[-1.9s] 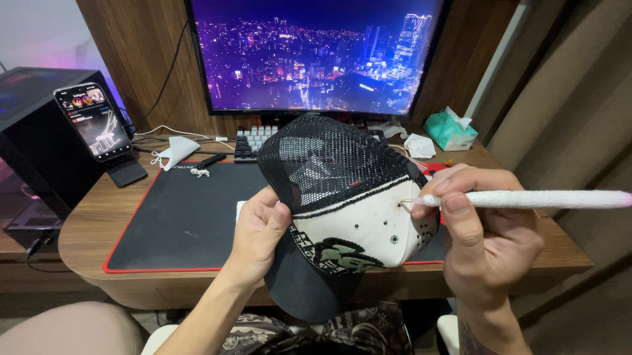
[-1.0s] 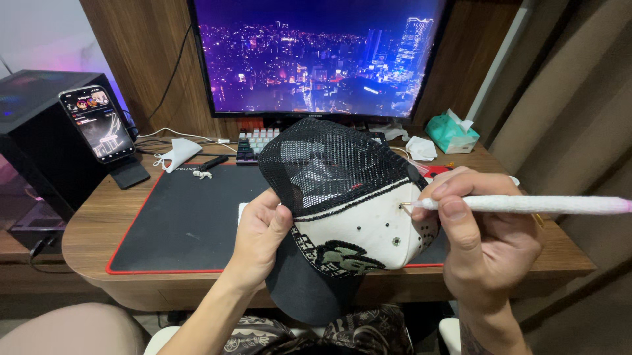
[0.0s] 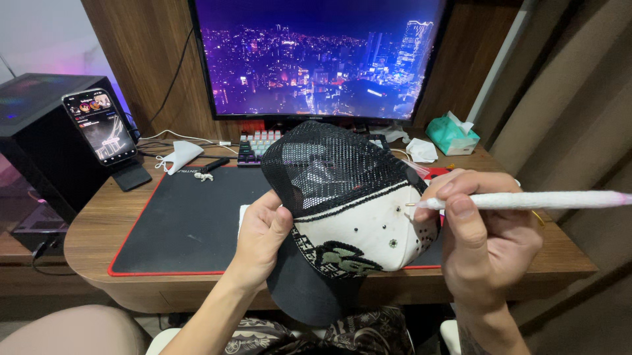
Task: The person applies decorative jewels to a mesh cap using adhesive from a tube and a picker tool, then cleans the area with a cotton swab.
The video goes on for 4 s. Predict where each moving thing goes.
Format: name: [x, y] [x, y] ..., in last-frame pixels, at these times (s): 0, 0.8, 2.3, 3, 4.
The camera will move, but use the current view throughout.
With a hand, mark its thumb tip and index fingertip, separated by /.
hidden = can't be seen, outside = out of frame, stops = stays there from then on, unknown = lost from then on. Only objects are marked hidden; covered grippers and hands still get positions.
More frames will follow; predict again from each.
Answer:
black and white mesh cap: [343, 217] [223, 146] [228, 155] [329, 208] [331, 206]
white jewel picker pen with pink end: [523, 201] [371, 168] [334, 186] [490, 165] [498, 183]
left hand: [287, 212]/[313, 185] [149, 143]/[190, 139] [167, 144]/[198, 146] [280, 184]/[304, 187] [280, 194]/[290, 209]
right hand: [458, 194]/[449, 199] [345, 175]/[342, 175] [311, 200]/[310, 202] [431, 161]/[425, 169] [431, 170]/[429, 178]

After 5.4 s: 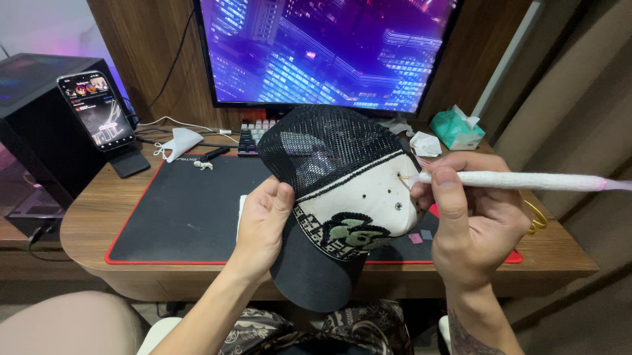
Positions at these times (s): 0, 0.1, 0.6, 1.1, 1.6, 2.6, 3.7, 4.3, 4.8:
black and white mesh cap: [337, 199] [337, 199] [336, 204] [320, 186] [215, 140] [224, 143] [320, 209] stops
white jewel picker pen with pink end: [518, 180] [519, 182] [529, 199] [548, 191] [341, 176] [331, 185] [465, 180] stops
left hand: [287, 187]/[304, 190] [286, 186]/[293, 202] [273, 187]/[306, 171] [254, 170]/[262, 189] [151, 133]/[182, 140] [160, 132]/[189, 139] [269, 183]/[299, 179] stops
right hand: [445, 166]/[440, 172] [448, 165]/[440, 173] [477, 197]/[463, 200] [497, 181]/[483, 187] [319, 187]/[317, 188] [313, 201]/[312, 203] [400, 185]/[399, 192] [400, 186]/[397, 194] [398, 187]/[395, 198]

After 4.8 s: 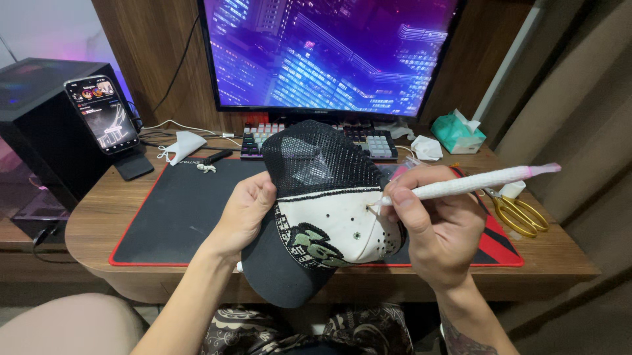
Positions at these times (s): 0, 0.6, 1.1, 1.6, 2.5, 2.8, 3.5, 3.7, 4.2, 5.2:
black and white mesh cap: [324, 211] [321, 215] [316, 221] [312, 215] [311, 218] [311, 218] [291, 191] [248, 168] [225, 152] [247, 165]
white jewel picker pen with pink end: [466, 183] [486, 188] [479, 219] [454, 257] [456, 264] [455, 262] [489, 168] [425, 152] [333, 188] [375, 163]
left hand: [273, 185]/[302, 181] [256, 192]/[299, 188] [257, 195]/[301, 192] [253, 195]/[298, 182] [254, 197]/[298, 183] [253, 197]/[299, 187] [226, 174]/[262, 162] [178, 145]/[220, 136] [148, 137]/[188, 118] [175, 134]/[213, 140]
right hand: [401, 187]/[398, 198] [436, 201]/[426, 209] [400, 225]/[397, 228] [380, 241]/[376, 236] [382, 249]/[376, 244] [383, 248]/[380, 242] [449, 156]/[438, 167] [390, 148]/[390, 153] [317, 200]/[317, 201] [352, 170]/[349, 170]

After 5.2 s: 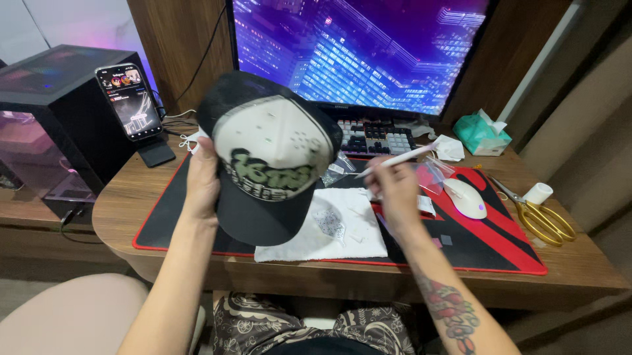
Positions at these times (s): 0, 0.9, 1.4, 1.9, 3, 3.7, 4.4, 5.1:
black and white mesh cap: [269, 156] [338, 194] [338, 193] [338, 193] [342, 202] [260, 129] [254, 131] [262, 135]
white jewel picker pen with pink end: [397, 160] [494, 191] [494, 192] [490, 189] [522, 182] [403, 157] [351, 185] [353, 184]
left hand: [199, 122]/[236, 129] [288, 171]/[314, 170] [289, 170]/[311, 174] [289, 170]/[313, 172] [286, 173]/[320, 172] [189, 110]/[225, 117] [190, 115]/[220, 120] [199, 115]/[229, 124]
right hand: [374, 165]/[370, 166] [426, 184]/[424, 183] [426, 184]/[424, 183] [424, 181]/[421, 182] [464, 178]/[455, 179] [381, 159]/[380, 161] [333, 200]/[333, 203] [334, 200]/[332, 201]

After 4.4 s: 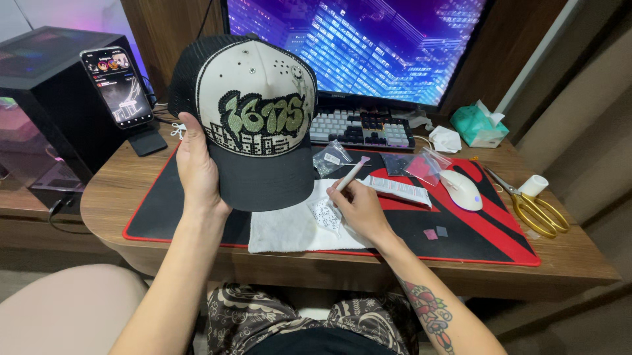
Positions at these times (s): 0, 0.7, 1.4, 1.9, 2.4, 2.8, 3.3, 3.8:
black and white mesh cap: [249, 121] [257, 125] [334, 167] stops
white jewel picker pen with pink end: [348, 178] [350, 177] [528, 168] [514, 164] stops
left hand: [182, 103]/[214, 110] [191, 104]/[223, 114] [281, 155]/[291, 165] [292, 171]/[302, 146] [294, 174]/[302, 147] stops
right hand: [330, 193]/[330, 196] [331, 193]/[329, 194] [472, 157]/[463, 160] [459, 152]/[451, 154] stops

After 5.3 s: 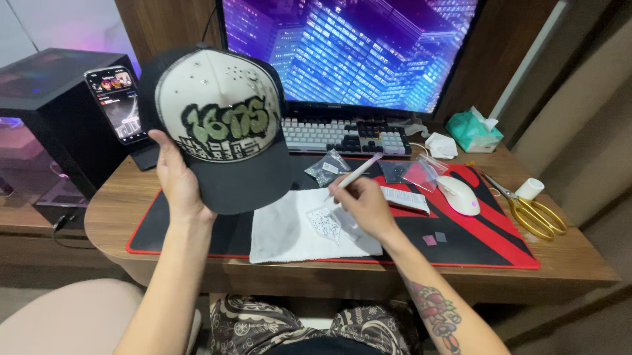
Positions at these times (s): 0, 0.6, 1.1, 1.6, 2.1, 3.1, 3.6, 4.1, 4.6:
black and white mesh cap: [219, 128] [238, 135] [244, 136] [256, 143] [327, 178] [339, 187] stops
white jewel picker pen with pink end: [354, 176] [342, 187] [342, 187] [380, 160] [471, 166] [482, 181] [478, 183] [474, 188] [479, 185]
left hand: [152, 123]/[185, 121] [171, 122]/[204, 125] [179, 124]/[210, 128] [195, 128]/[224, 135] [276, 159]/[289, 173] [291, 170]/[304, 178] stops
right hand: [331, 189]/[331, 187] [325, 201]/[326, 202] [324, 202]/[325, 202] [359, 165]/[356, 167] [417, 161]/[411, 164] [422, 159]/[423, 157] [417, 160]/[419, 157] [414, 162]/[417, 161] [419, 161]/[421, 160]

